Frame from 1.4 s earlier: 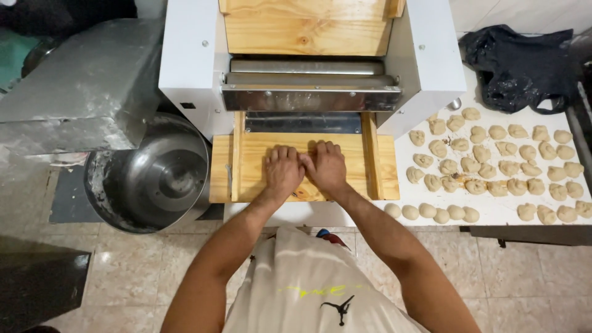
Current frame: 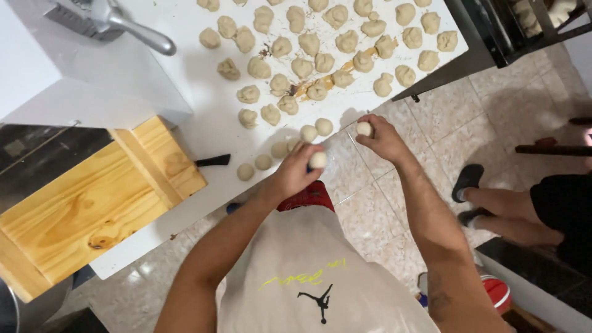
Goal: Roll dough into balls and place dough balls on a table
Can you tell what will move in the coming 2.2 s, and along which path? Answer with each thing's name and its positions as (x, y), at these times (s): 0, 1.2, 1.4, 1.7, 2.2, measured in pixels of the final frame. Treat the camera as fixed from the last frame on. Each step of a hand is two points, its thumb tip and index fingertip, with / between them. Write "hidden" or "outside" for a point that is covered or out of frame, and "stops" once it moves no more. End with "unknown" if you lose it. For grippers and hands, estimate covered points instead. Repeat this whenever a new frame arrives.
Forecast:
smooth dough ball: (317, 160) (337, 121) (340, 116) stops
smooth dough ball: (364, 129) (360, 109) stops
lumpy dough piece: (383, 85) (355, 112) (341, 128) (289, 171) (155, 240)
lumpy dough piece: (405, 76) (405, 76) (404, 70) (393, 84) (259, 176)
left hand: (321, 170)/(322, 148) (357, 91)/(359, 95) (343, 107)/(350, 115) (291, 167)/(291, 156) (151, 221)/(160, 226)
right hand: (356, 137)/(359, 122) (372, 104)/(372, 85) (398, 79)/(403, 65) (396, 78)/(397, 69) (246, 149)/(251, 175)

